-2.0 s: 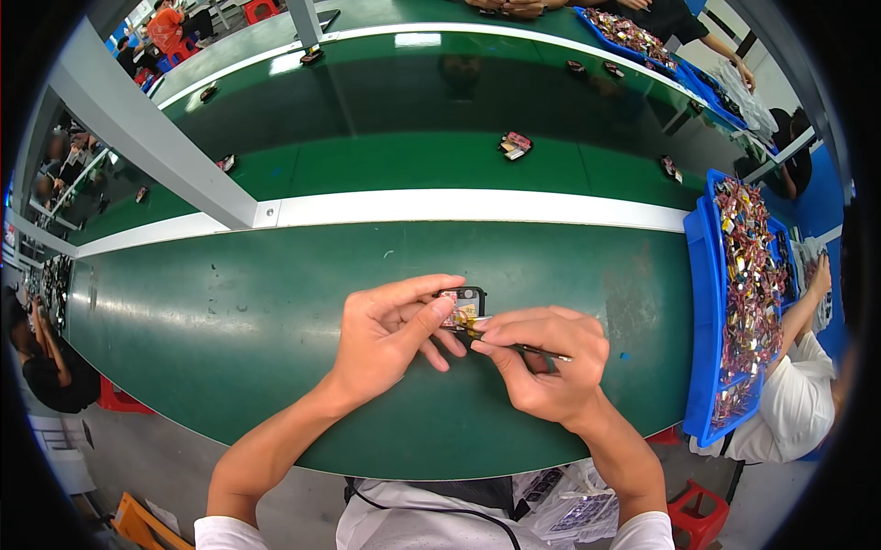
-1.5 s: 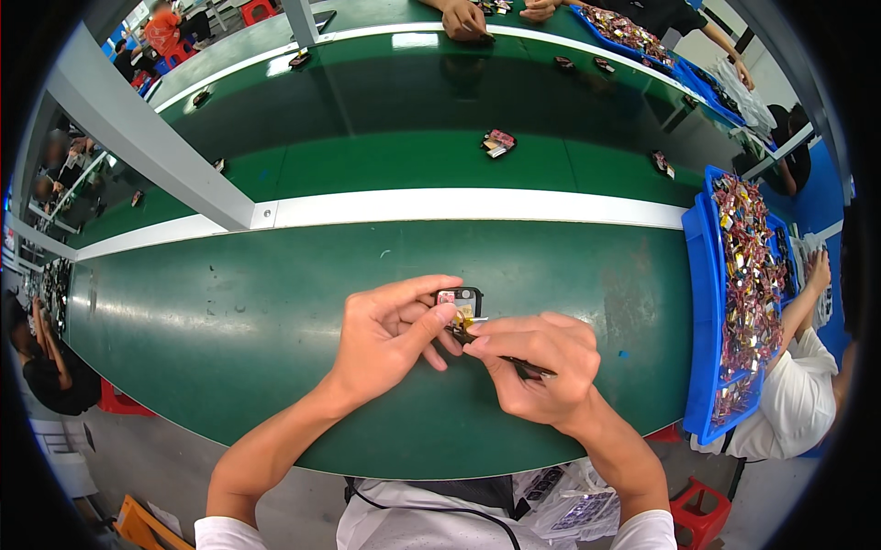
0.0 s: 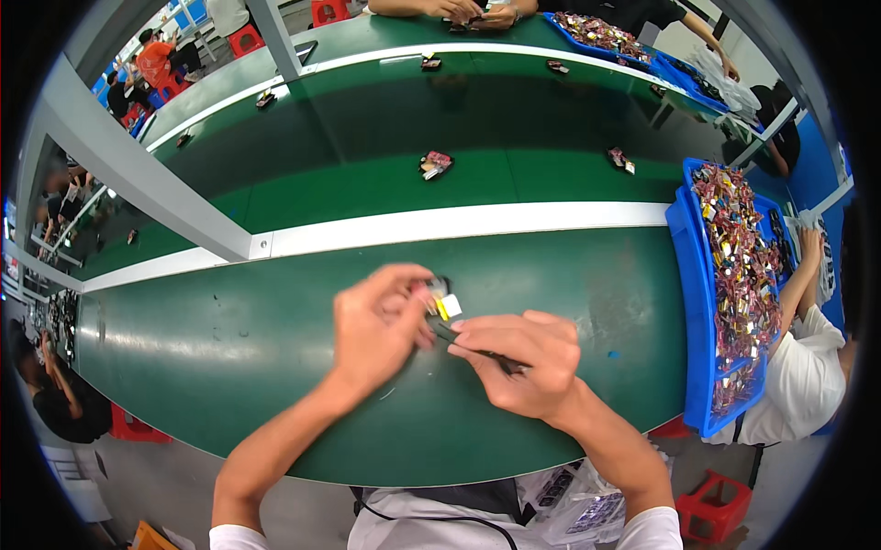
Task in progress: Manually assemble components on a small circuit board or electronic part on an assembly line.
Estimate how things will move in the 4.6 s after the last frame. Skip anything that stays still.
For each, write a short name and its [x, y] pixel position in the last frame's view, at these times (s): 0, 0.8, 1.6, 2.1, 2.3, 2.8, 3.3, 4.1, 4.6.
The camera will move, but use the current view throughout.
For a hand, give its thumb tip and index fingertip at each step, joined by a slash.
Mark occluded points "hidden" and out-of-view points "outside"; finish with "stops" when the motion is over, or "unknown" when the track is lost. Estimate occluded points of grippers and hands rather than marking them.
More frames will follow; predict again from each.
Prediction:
black tweezers: [485, 353] [484, 342] [492, 338] [501, 321] [501, 320] [502, 313] [507, 314] [510, 332] [509, 326]
black watch casing with circuit board: [438, 301] [259, 189] stops
black watch casing with circuit board: [435, 165] [421, 149] [393, 260] [425, 322] [430, 319] [438, 320] [443, 322] stops
left hand: [420, 285]/[422, 271] [418, 161]/[426, 152] [390, 241]/[387, 241] [419, 318]/[423, 305] [420, 316]/[423, 303] [427, 324]/[429, 304] [427, 321]/[434, 302] [427, 320]/[442, 300] [431, 324]/[442, 299]
right hand: [470, 347]/[469, 345] [462, 333]/[467, 331] [476, 341]/[483, 336] [474, 332]/[487, 319] [471, 330]/[483, 316] [477, 324]/[485, 313] [478, 328]/[488, 317] [476, 339]/[489, 333] [477, 336]/[489, 324]

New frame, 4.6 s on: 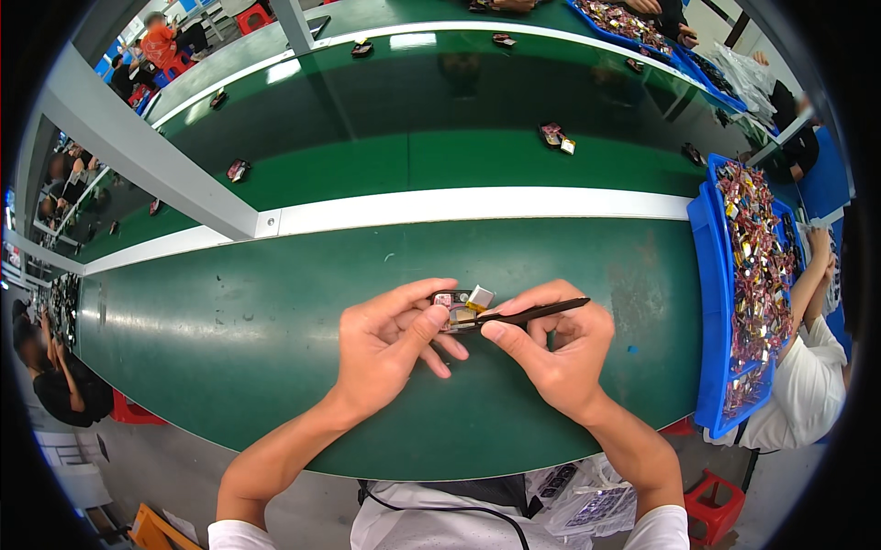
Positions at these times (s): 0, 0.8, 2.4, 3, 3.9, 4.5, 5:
black tweezers: [526, 315] [501, 368] [530, 306] [520, 299] [531, 290] [528, 309] [531, 312]
black watch casing with circuit board: [457, 309] [457, 317] [317, 154] stops
black watch casing with circuit board: [555, 137] [555, 137] [464, 233] [462, 289] [469, 292] stops
left hand: [442, 310]/[454, 282] [453, 314]/[455, 292] [447, 213]/[444, 211] [446, 281]/[444, 280] [454, 289]/[456, 277] [450, 283]/[468, 274] [450, 290]/[462, 266]
right hand: [491, 324]/[504, 311] [483, 348]/[477, 353] [493, 314]/[506, 302] [494, 305]/[510, 292] [504, 300]/[514, 288] [497, 312]/[507, 308] [498, 315]/[510, 309]

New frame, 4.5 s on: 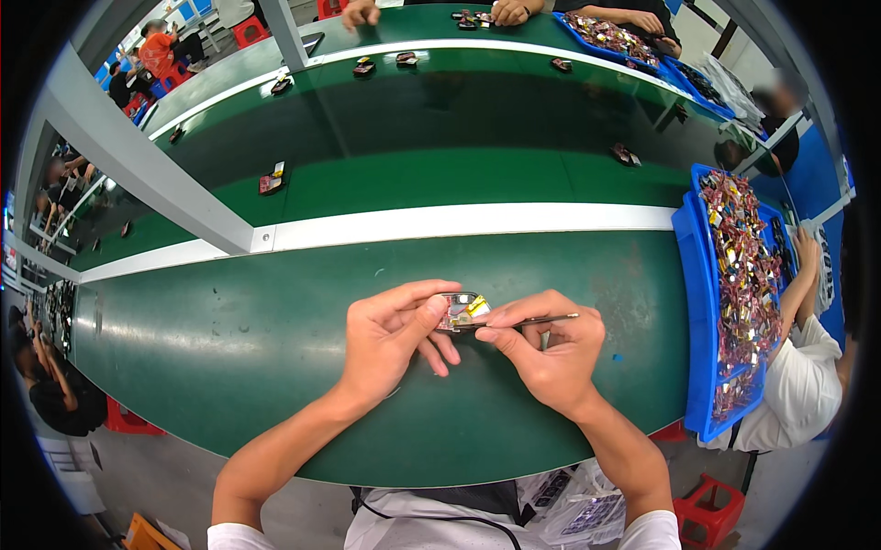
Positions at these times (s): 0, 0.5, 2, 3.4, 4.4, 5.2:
black tweezers: [518, 322] [520, 324] [514, 342] [486, 351] [504, 339] [522, 306]
black watch casing with circuit board: [461, 311] [463, 309] [458, 307] [331, 166] stops
black watch casing with circuit board: [626, 155] [626, 155] [626, 155] [626, 155] [476, 275] [476, 290]
left hand: [442, 298]/[459, 288] [443, 304]/[453, 281] [435, 301]/[447, 281] [511, 125]/[500, 124] [481, 253]/[478, 257] [455, 287]/[450, 280]
right hand: [488, 325]/[497, 321] [488, 328]/[500, 321] [481, 338]/[487, 334] [467, 342]/[478, 340] [481, 345]/[496, 329] [494, 312]/[509, 299]

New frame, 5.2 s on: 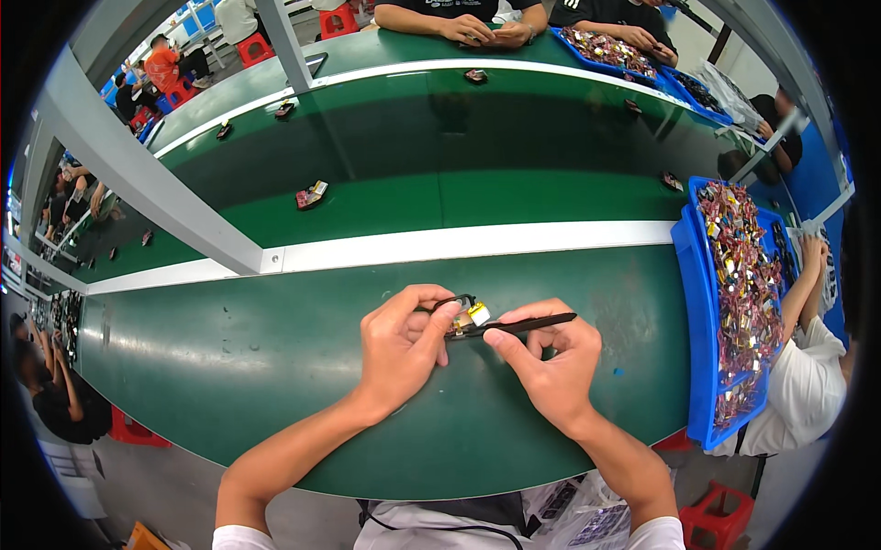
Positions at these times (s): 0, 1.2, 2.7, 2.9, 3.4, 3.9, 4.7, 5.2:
black tweezers: [520, 324] [525, 316] [530, 335] [527, 335] [526, 332] [528, 331] [523, 330] [513, 347]
right hand: [493, 331]/[507, 318] [498, 323]/[508, 308] [498, 338]/[510, 330] [495, 339]/[510, 330] [495, 338]/[508, 328] [497, 337]/[510, 327] [492, 338]/[504, 326] [483, 350]/[494, 342]

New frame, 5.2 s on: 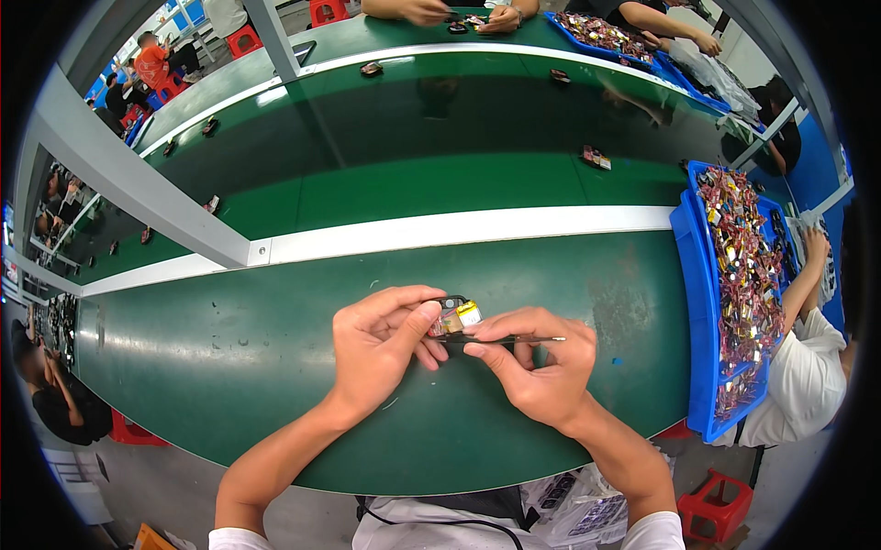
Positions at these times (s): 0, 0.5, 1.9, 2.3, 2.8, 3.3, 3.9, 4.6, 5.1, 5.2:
black tweezers: [507, 340] [506, 353] [509, 339] [481, 349] [476, 352] [518, 306] [513, 309] [522, 301] [525, 321] [526, 323]
black watch casing with circuit board: [452, 316] [457, 321] [369, 166] [344, 171] stops
black watch casing with circuit board: [595, 158] [595, 158] [595, 158] [595, 158] [555, 152] [463, 288] [455, 309] [462, 310] stops
left hand: [433, 308]/[441, 293] [440, 313]/[447, 298] [363, 166]/[351, 164] [500, 134]/[496, 133] [514, 146]/[498, 149] [432, 266]/[433, 267] [443, 295]/[444, 287] [447, 301]/[448, 285] [448, 294]/[461, 285] [448, 294]/[462, 285]
right hand: [476, 342]/[487, 335] [480, 348]/[481, 348] [482, 327]/[493, 324] [466, 339]/[473, 337] [459, 346]/[467, 341] [485, 314]/[498, 301] [487, 315]/[501, 301] [494, 310]/[504, 297] [491, 324]/[505, 316] [490, 326]/[504, 319]

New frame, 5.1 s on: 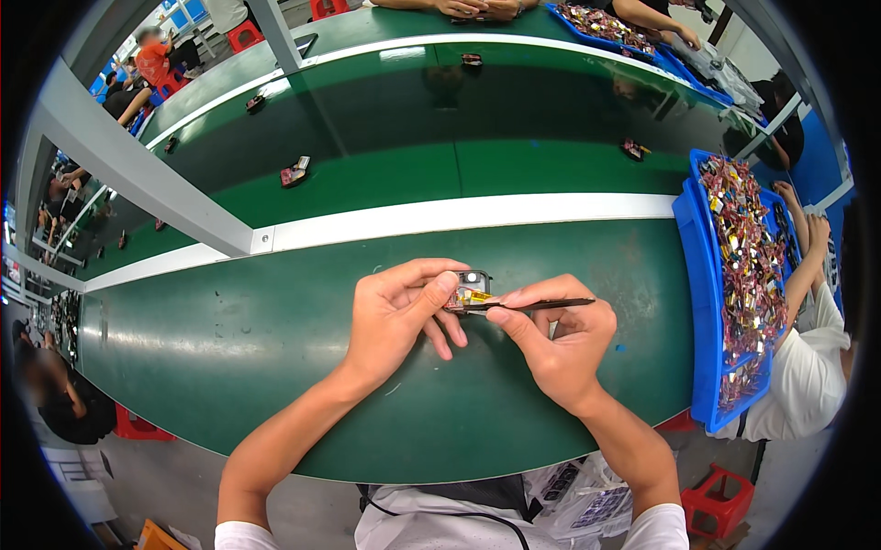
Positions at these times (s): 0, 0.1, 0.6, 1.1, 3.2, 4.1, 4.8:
black tweezers: [531, 305] [533, 307] [531, 309] [530, 310] [511, 341] [490, 329] [495, 327]
black watch casing with circuit board: [469, 290] [470, 289] [463, 284] [465, 284] [463, 299] [409, 148] [515, 264]
left hand: [454, 278]/[467, 270] [454, 278]/[467, 270] [451, 274]/[461, 263] [452, 277]/[461, 265] [459, 298]/[459, 279] [387, 151]/[383, 146] [424, 264]/[435, 261]
right hand: [497, 308]/[511, 301] [496, 310]/[511, 303] [496, 311]/[511, 306] [496, 310]/[511, 306] [493, 329]/[489, 329] [472, 319]/[483, 316] [475, 322]/[483, 319]

